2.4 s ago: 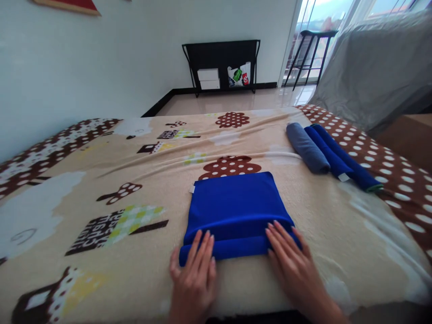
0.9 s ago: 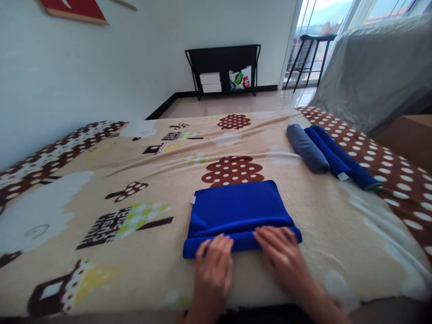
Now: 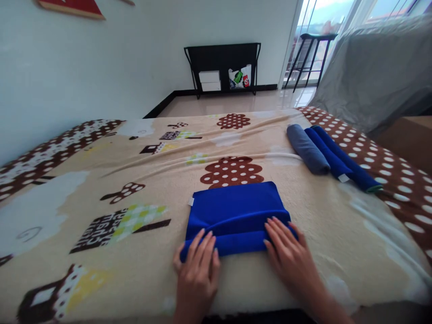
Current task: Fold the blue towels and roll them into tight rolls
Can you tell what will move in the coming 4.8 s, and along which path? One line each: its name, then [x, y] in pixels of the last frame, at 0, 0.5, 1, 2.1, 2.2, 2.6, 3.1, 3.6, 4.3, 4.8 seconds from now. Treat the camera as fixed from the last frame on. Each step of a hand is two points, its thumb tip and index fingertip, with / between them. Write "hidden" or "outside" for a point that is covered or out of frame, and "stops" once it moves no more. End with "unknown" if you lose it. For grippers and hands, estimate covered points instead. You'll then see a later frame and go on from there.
left hand: [217, 253]/[221, 237] [205, 254]/[210, 235] [217, 249]/[222, 228] [192, 245]/[202, 237] [188, 253]/[200, 246] [224, 254]/[237, 236] [222, 254]/[228, 234] [190, 214]/[189, 209] [188, 204]/[189, 200] [203, 223]/[205, 205]
right hand: [265, 244]/[260, 227] [265, 240]/[261, 223] [262, 241]/[257, 224] [292, 235]/[283, 233] [296, 242]/[288, 242] [266, 246]/[250, 233] [256, 247]/[253, 226] [277, 195]/[274, 193] [269, 189]/[266, 186] [269, 212]/[262, 194]

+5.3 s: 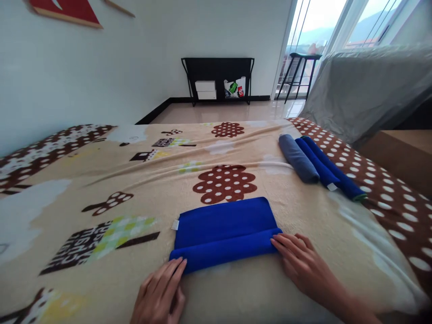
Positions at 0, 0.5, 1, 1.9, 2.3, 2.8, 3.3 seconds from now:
blue towel with white tag: [225, 235] [228, 247] [225, 249] [222, 243] [222, 239] [224, 230] [277, 233]
left hand: [175, 287]/[188, 265] [173, 272]/[185, 259] [210, 278]/[225, 252] [198, 254]/[207, 234] [201, 262]/[202, 236] [194, 243]/[197, 227] [240, 266]/[239, 244]
right hand: [289, 257]/[272, 246] [287, 253]/[275, 249] [255, 269]/[238, 250] [253, 240]/[243, 228] [262, 244]/[250, 224] [259, 230]/[252, 216] [330, 296]/[299, 236]

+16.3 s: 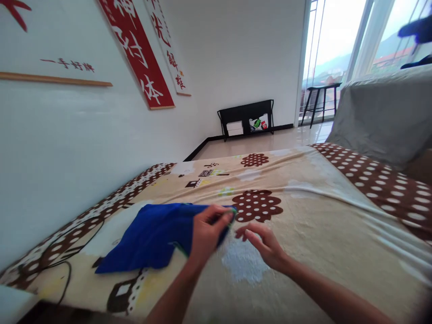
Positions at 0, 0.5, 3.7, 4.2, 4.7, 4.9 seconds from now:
blue towel with green trim: [189, 227] [261, 264] [275, 220] [277, 235] [279, 248] [275, 239]
left hand: [225, 213]/[225, 213] [274, 241]/[278, 235] [211, 228]/[206, 227] unknown
right hand: [251, 232]/[245, 238] [274, 240]/[271, 248] [398, 242]/[403, 247] unknown

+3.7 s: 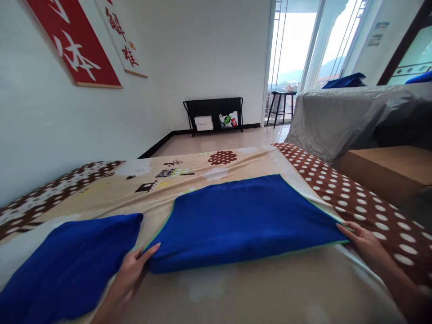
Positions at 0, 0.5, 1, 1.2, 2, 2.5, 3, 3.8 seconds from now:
blue towel with green trim: [240, 223] [243, 238] [245, 249] [241, 240] [238, 234] [243, 239] stops

